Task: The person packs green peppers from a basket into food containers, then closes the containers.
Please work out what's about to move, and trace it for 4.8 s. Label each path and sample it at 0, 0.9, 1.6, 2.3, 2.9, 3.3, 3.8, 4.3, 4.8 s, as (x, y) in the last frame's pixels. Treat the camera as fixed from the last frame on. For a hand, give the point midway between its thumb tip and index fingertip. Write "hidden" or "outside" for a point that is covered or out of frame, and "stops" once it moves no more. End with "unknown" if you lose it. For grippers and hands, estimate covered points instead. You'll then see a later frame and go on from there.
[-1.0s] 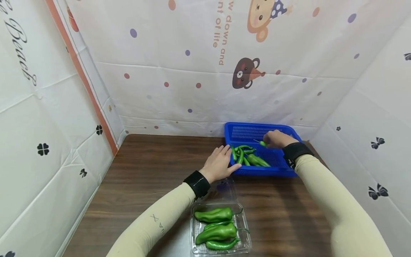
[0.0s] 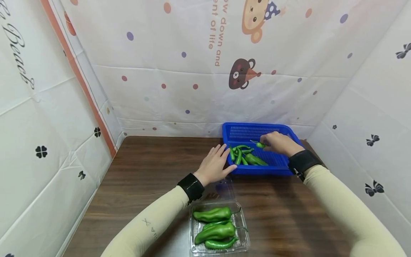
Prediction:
green pepper: (261, 146) (260, 149) (253, 154) (240, 170) (233, 181) (227, 188) (221, 197) (218, 206) (213, 216)
left hand: (234, 159) (231, 164) (219, 171) (208, 190) (205, 203) (202, 209) (199, 217) (199, 224) (198, 228)
right hand: (267, 150) (263, 155) (255, 159) (243, 175) (234, 188) (227, 193) (220, 202) (218, 211) (212, 221)

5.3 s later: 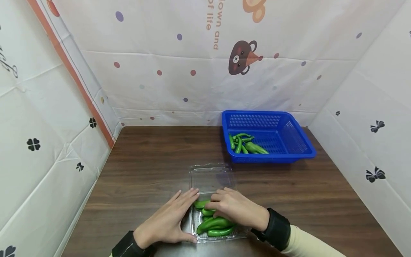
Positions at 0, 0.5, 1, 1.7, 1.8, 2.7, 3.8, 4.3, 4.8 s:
right hand: (210, 218) (214, 215) (214, 216) (214, 216) (215, 214) (235, 170) (257, 144) (258, 145) (257, 147)

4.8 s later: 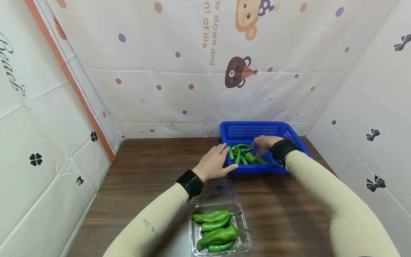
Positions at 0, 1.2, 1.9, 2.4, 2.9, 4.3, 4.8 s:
right hand: (256, 157) (253, 156) (240, 148) (242, 150) unknown

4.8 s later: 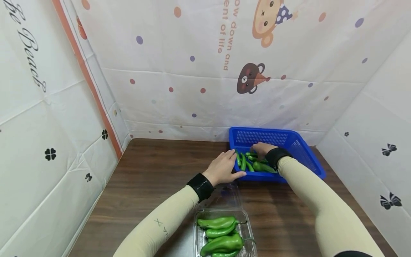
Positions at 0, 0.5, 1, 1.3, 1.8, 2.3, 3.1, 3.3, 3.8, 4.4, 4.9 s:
pair of slender green peppers: (252, 156) (254, 153) (257, 149) (258, 149) (261, 151) (260, 159) (259, 158) (259, 159) (259, 161) (257, 168) (254, 179)
left hand: (243, 165) (243, 164) (241, 166) (240, 168) (237, 174) (228, 177) (218, 183) (215, 188) (213, 201) (209, 222) (206, 234)
right hand: (256, 158) (259, 155) (259, 151) (259, 152) (261, 155) (264, 160) (267, 158) (268, 159) (268, 162) (269, 169) (266, 182)

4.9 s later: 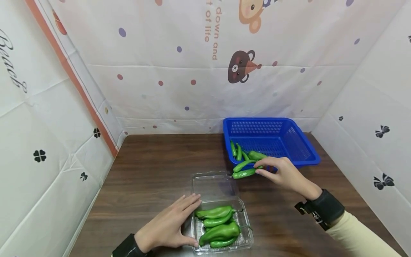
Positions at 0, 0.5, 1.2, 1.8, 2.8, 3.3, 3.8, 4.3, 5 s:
pair of slender green peppers: (245, 169) (242, 181) (226, 208) (216, 216) (212, 213) stops
right hand: (259, 172) (256, 186) (238, 211) (228, 225) (223, 221) (224, 221) (224, 221) (228, 212) (246, 165)

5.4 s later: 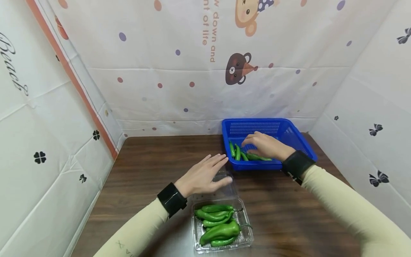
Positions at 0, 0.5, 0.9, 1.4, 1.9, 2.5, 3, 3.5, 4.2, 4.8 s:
pair of short green peppers: (236, 151) (236, 151) (236, 151) (236, 151) (236, 153) (237, 154) (236, 153) (237, 150) (239, 147) (243, 144)
left hand: (230, 170) (232, 163) stops
right hand: (247, 152) (242, 150) (240, 151) (238, 151) (238, 150) (238, 151) (237, 150) (240, 147) (244, 146) (249, 145)

